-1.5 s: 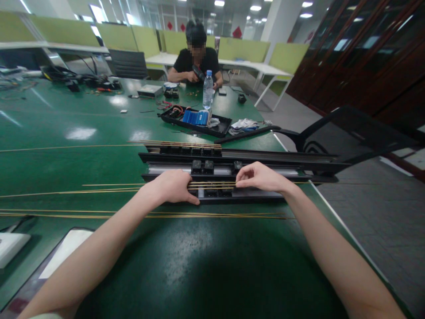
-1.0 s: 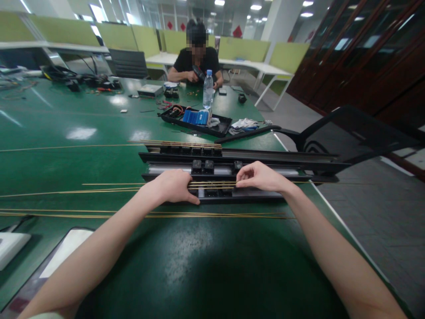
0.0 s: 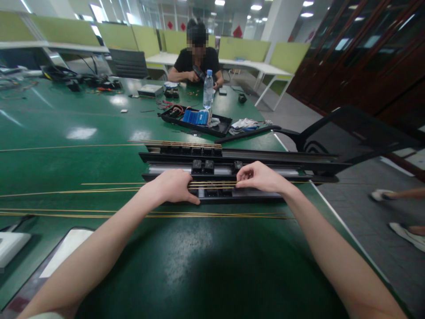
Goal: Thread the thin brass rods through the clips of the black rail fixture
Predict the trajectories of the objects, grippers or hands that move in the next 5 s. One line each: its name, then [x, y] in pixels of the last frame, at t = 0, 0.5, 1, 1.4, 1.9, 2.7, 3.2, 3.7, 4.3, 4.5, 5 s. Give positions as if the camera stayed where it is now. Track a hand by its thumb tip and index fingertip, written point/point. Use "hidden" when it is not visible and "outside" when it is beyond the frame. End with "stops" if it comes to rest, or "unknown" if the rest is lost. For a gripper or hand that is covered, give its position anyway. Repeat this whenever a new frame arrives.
right hand: [236, 186]/[239, 184] [236, 186]/[239, 184] [237, 186]/[239, 184] [237, 187]/[240, 184] [237, 187]/[241, 184] [237, 188]/[241, 184] [237, 188]/[242, 184] [238, 189]/[243, 183] [239, 188]/[245, 183] [239, 188]/[245, 183] [250, 167]/[250, 169]

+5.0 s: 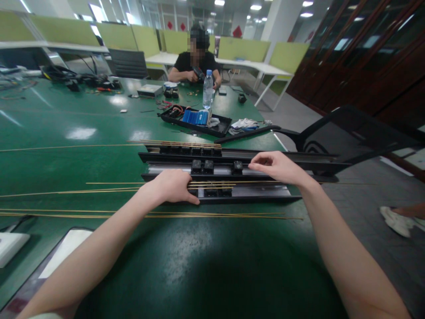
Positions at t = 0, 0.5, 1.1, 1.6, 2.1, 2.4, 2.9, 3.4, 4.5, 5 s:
right hand: [250, 167]/[250, 169] [235, 171]/[235, 177] [230, 177]/[238, 188] [231, 180]/[238, 190] [233, 180]/[238, 189] [233, 181]/[239, 189] [234, 181]/[240, 189] [234, 181]/[239, 188] [236, 182]/[240, 187] [237, 183]/[240, 186]

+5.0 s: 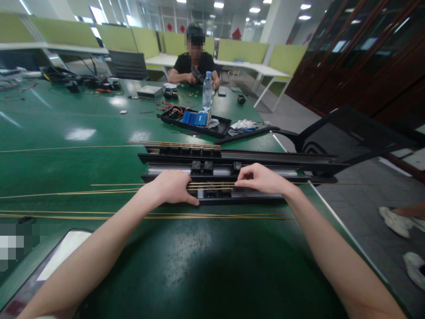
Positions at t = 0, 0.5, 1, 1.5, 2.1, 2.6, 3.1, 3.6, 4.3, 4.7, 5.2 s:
right hand: [236, 184]/[239, 187] [237, 186]/[240, 187] [237, 187]/[241, 186] [237, 187]/[242, 186] [237, 187]/[243, 185] [238, 187]/[245, 184] [238, 187]/[246, 184] [238, 187]/[247, 184] [256, 169]/[263, 172] [267, 162]/[271, 167] [239, 180]/[242, 190]

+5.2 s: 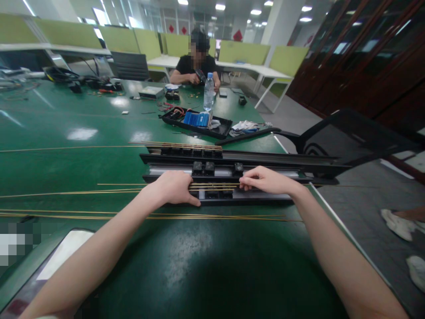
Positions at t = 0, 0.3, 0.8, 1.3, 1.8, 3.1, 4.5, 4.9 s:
right hand: [241, 181]/[244, 191] [241, 183]/[243, 191] [241, 186]/[242, 189] [244, 188]/[244, 187] [248, 189]/[248, 187] [259, 190]/[261, 187] [267, 190]/[268, 188] [268, 190]/[270, 188]

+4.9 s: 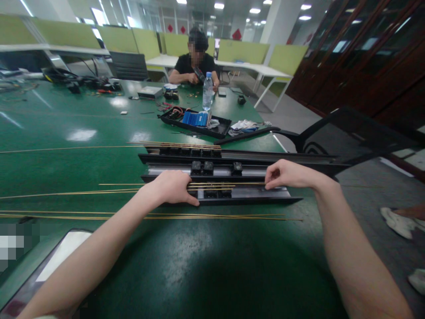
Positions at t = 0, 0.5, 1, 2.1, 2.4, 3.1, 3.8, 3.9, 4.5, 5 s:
right hand: [266, 189]/[268, 186] [271, 188]/[272, 186] [275, 188]/[275, 186] [289, 186]/[287, 185] [290, 185]/[287, 184] [300, 182]/[293, 182] [255, 169]/[253, 173] [247, 172]/[247, 177] [233, 174]/[238, 185] [226, 199]/[225, 184]

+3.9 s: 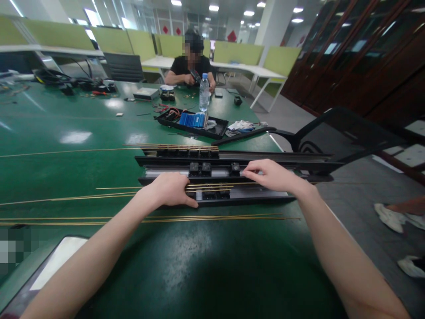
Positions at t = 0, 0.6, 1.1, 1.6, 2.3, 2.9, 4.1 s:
thin brass rod: [233, 184] [233, 184] [233, 185] [231, 182] [226, 178] [227, 181] [232, 181]
left hand: [200, 205]/[186, 192] [201, 205]/[187, 191] [202, 206]/[191, 191] [214, 199]/[211, 177] [213, 191]/[209, 182] [213, 193]/[209, 184] [202, 199]/[204, 180]
right hand: [245, 173]/[245, 178] [231, 176]/[237, 186] [224, 201]/[223, 185] [225, 198]/[225, 185] [223, 192]/[223, 182] [227, 194]/[227, 184] [252, 176]/[250, 177]

